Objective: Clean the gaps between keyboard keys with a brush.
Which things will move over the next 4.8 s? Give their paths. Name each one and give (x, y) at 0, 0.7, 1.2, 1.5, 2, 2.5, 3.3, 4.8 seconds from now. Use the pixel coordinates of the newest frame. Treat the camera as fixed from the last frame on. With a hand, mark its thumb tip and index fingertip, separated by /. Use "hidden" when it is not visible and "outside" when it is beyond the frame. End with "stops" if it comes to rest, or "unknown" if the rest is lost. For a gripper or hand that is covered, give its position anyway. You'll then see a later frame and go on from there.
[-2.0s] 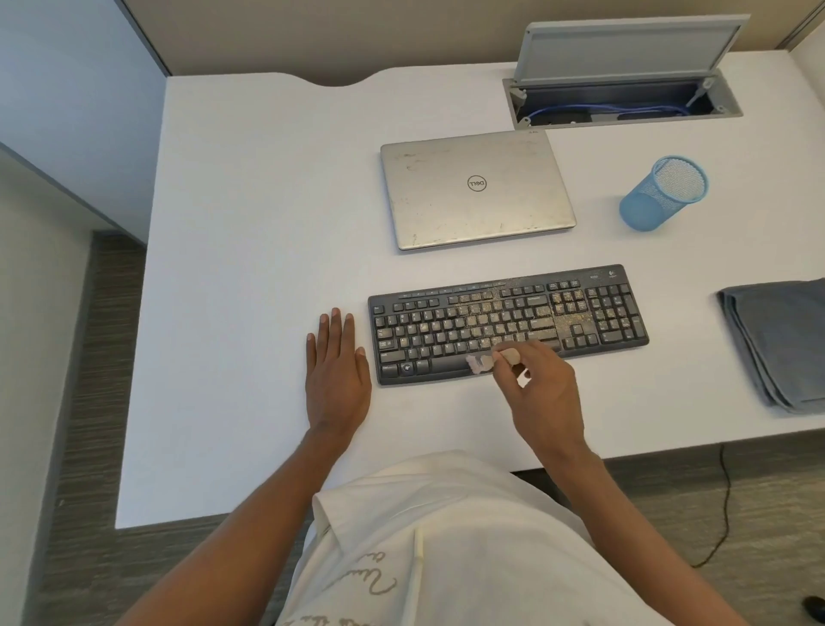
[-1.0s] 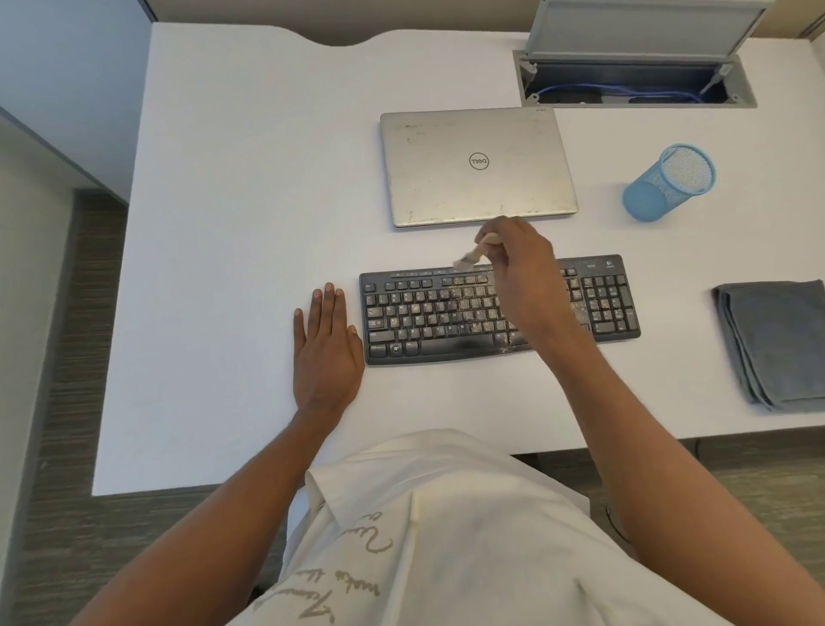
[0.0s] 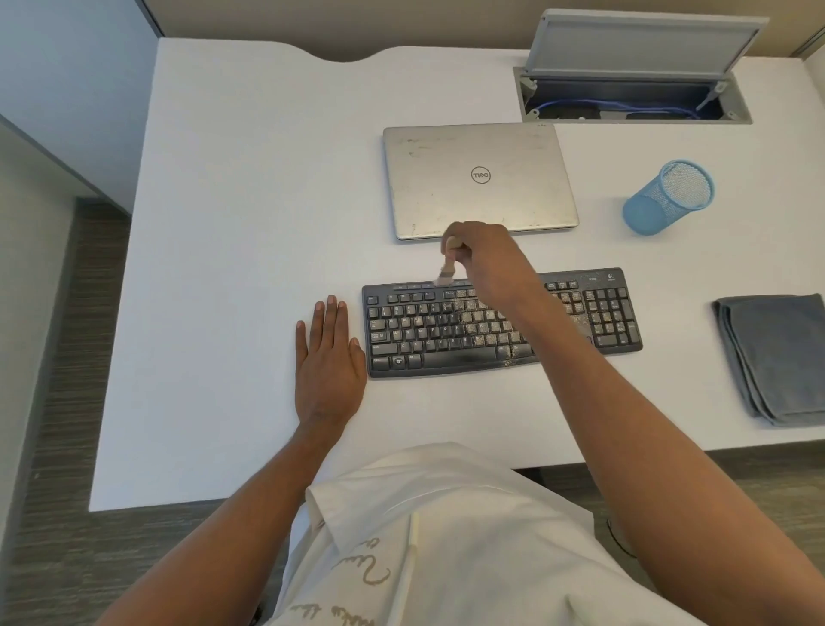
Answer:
small wooden-handled brush: (449, 263) (467, 259) (448, 264) (470, 270) (436, 272) (498, 268) (487, 274) (476, 265)
right hand: (468, 253)/(450, 259) (486, 247)/(474, 255) (475, 256)/(460, 259) (501, 260)/(483, 267) (467, 267)/(456, 267) (521, 263)/(504, 266) (510, 273)/(489, 275) (490, 256)/(485, 275)

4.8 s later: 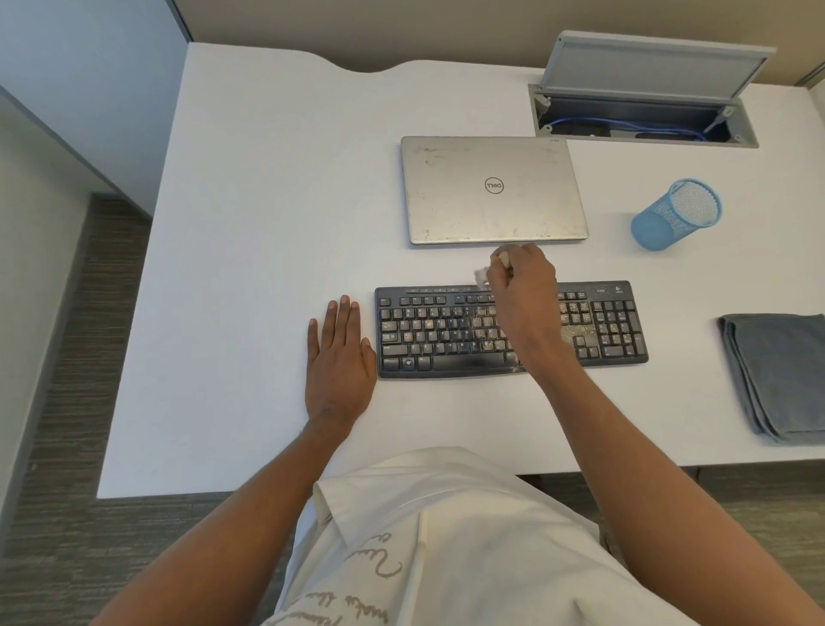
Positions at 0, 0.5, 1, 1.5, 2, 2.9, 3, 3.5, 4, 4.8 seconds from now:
small wooden-handled brush: (490, 271) (504, 280) (504, 298) (500, 285) (447, 279) (457, 294) (483, 298) (451, 302) (491, 293) (485, 293)
right hand: (504, 263)/(498, 281) (521, 265)/(514, 282) (518, 287)/(512, 302) (516, 276)/(510, 294) (462, 268)/(449, 274) (477, 287)/(461, 293) (508, 293)/(484, 295) (468, 289)/(456, 298) (510, 282)/(494, 289) (504, 284)/(497, 295)

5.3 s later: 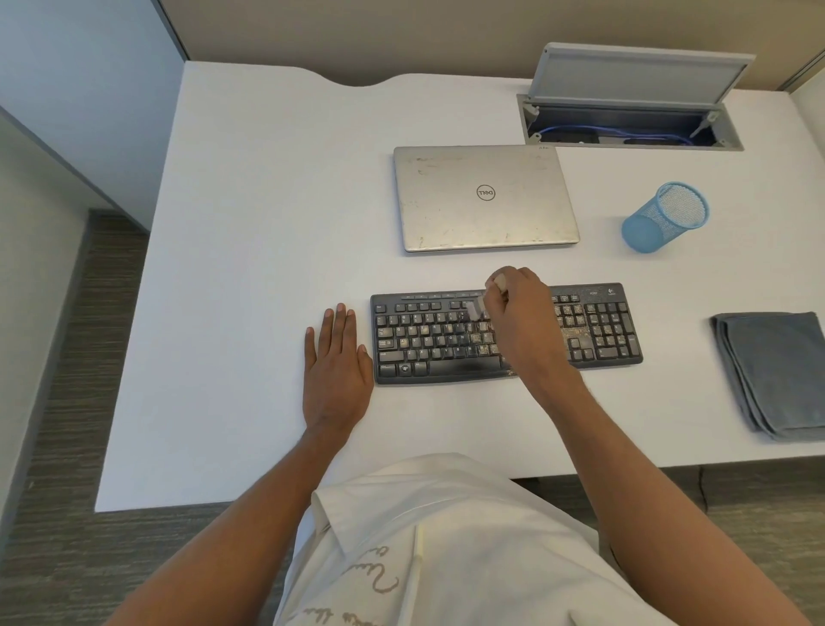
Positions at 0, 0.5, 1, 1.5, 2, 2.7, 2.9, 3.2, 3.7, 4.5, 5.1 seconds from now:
small wooden-handled brush: (482, 301) (477, 317) (477, 305) (495, 291) (510, 292) (506, 292) (504, 310) (487, 311) (475, 315) (490, 308) (513, 315)
right hand: (500, 290)/(492, 299) (494, 300)/(488, 313) (495, 297)/(485, 311) (513, 280)/(503, 290) (524, 282)/(515, 293) (524, 282)/(513, 291) (521, 301)/(511, 310) (503, 301)/(495, 312) (491, 299)/(479, 307) (514, 305)/(491, 304) (537, 313)/(516, 309)

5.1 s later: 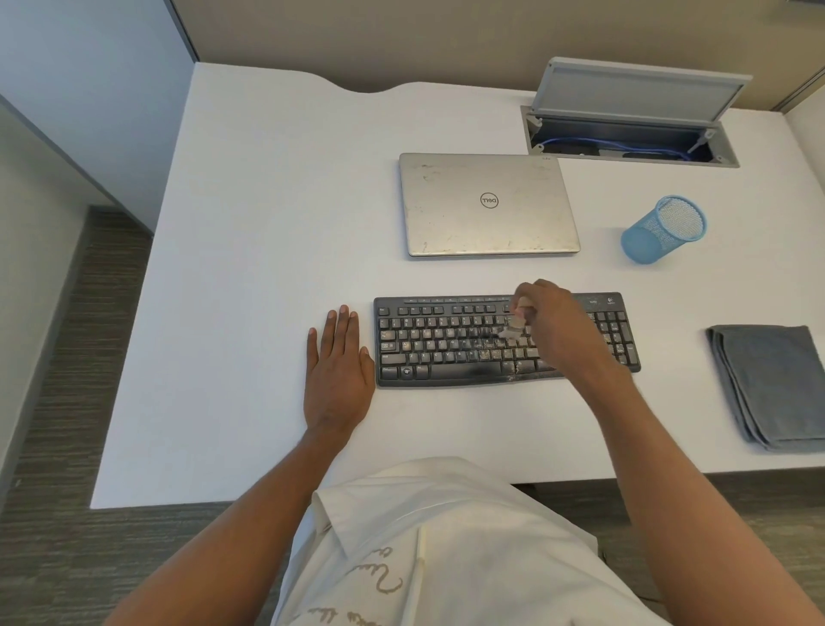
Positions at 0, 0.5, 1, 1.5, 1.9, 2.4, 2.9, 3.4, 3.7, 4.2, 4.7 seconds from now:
small wooden-handled brush: (516, 321) (465, 327) (490, 312) (493, 311) (500, 325) (499, 321) (491, 313) (482, 321) (482, 319) (482, 319) (473, 320)
right hand: (539, 320)/(518, 315) (490, 327)/(467, 322) (511, 306)/(502, 316) (513, 300)/(502, 311) (521, 303)/(513, 319) (517, 305)/(509, 319) (514, 305)/(504, 315) (504, 310)/(495, 323) (505, 311)/(496, 322) (505, 312)/(499, 325) (493, 317)/(485, 328)

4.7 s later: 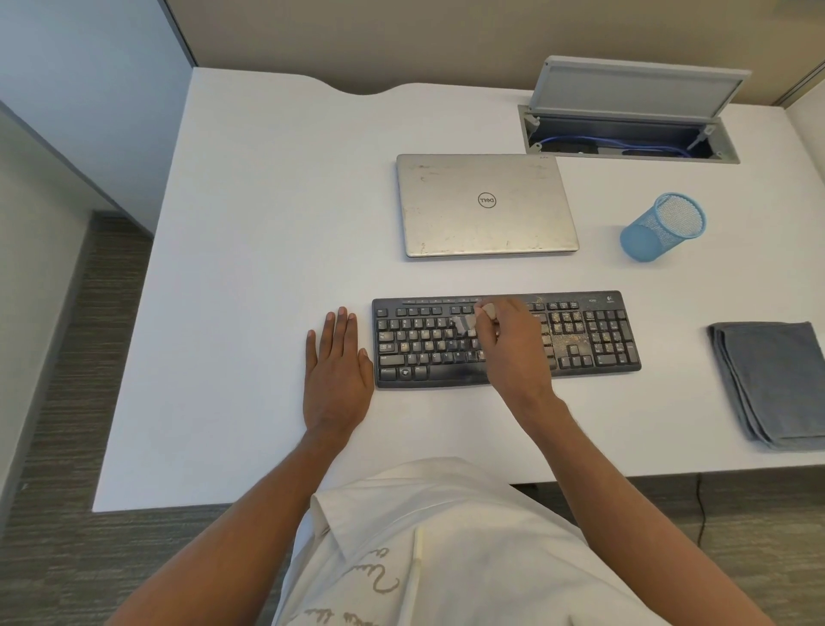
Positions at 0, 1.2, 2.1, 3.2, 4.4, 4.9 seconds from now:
small wooden-handled brush: (470, 320) (460, 329) (510, 332) (492, 351) (474, 352) (478, 355)
right hand: (490, 317)/(482, 328) (476, 326)/(471, 335) (528, 336)/(508, 332) (513, 343)/(494, 340) (490, 342)/(484, 353) (492, 342)/(488, 354)

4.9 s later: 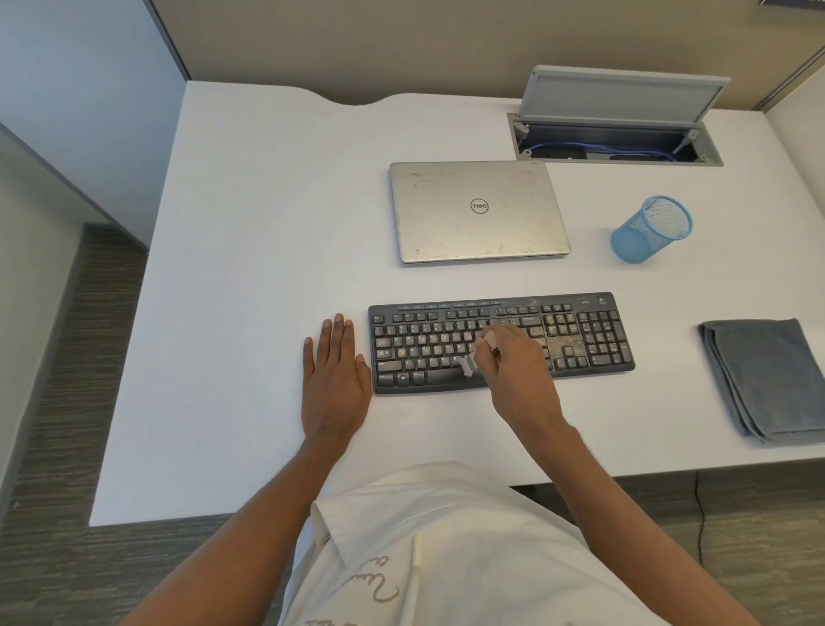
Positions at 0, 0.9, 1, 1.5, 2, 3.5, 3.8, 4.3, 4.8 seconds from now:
small wooden-handled brush: (474, 358) (464, 348) (462, 359) (443, 369) (503, 353) (512, 367) (517, 345) (495, 341) (486, 334)
right hand: (488, 344)/(484, 356) (478, 344)/(469, 349) (473, 349)/(466, 356) (460, 354)/(452, 363) (521, 334)/(515, 352) (527, 351)/(528, 367) (532, 332)/(525, 341) (519, 347)/(501, 344) (501, 326)/(487, 330)

